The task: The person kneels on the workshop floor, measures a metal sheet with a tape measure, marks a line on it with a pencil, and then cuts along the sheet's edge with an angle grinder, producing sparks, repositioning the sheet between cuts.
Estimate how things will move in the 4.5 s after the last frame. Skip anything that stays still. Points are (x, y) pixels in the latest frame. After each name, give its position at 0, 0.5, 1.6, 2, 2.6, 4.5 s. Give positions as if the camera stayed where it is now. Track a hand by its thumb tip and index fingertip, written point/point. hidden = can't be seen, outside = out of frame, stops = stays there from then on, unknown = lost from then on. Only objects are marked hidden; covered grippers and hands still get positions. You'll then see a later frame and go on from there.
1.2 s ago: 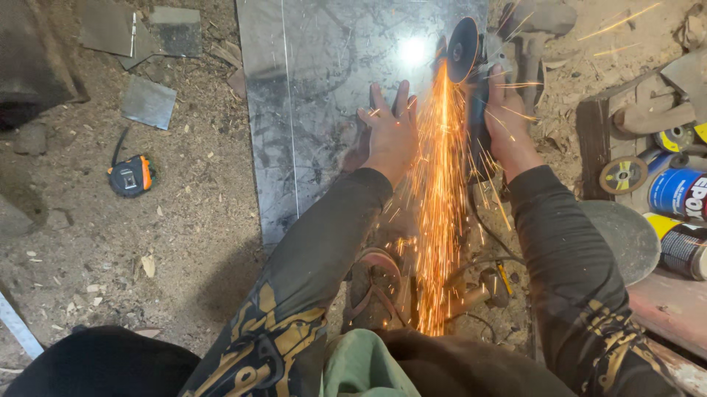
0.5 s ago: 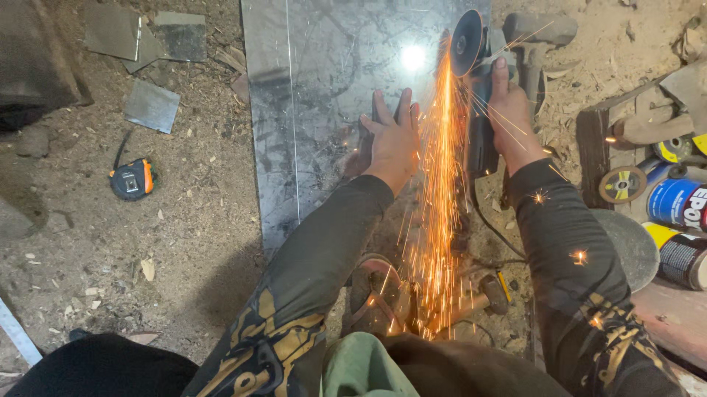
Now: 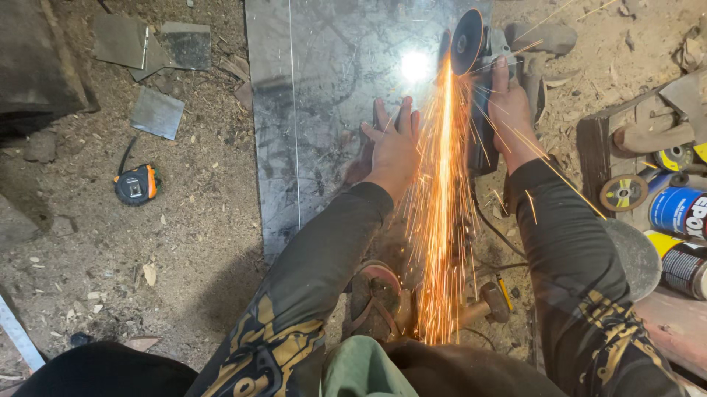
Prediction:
angle grinder: (487, 77) (487, 62) (487, 42) (487, 34) (494, 42) (477, 353)
left hand: (405, 158)/(414, 111) (409, 152)/(414, 108) (405, 159)/(412, 107) (400, 158)/(411, 108) (407, 157)/(411, 109) (405, 179)/(402, 117)
right hand: (503, 59)/(483, 83) (501, 42)/(483, 73) (502, 18)/(480, 50) (502, 10)/(476, 37) (543, 16)/(501, 26) (520, 365)/(467, 345)

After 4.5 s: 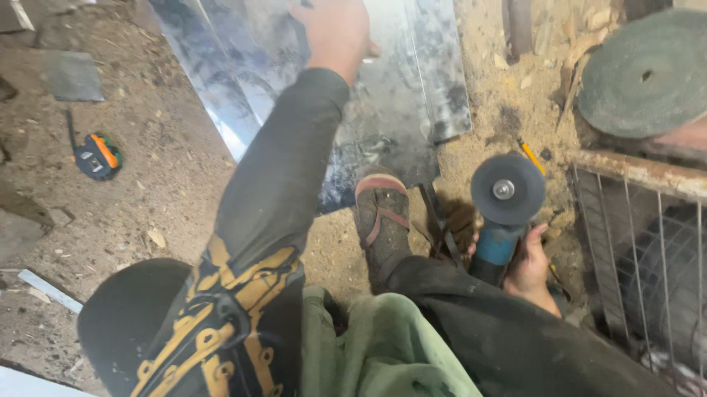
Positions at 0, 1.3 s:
angle grinder: (500, 223) (487, 193)
right hand: (549, 222)/(490, 218) (505, 180)/(492, 200)

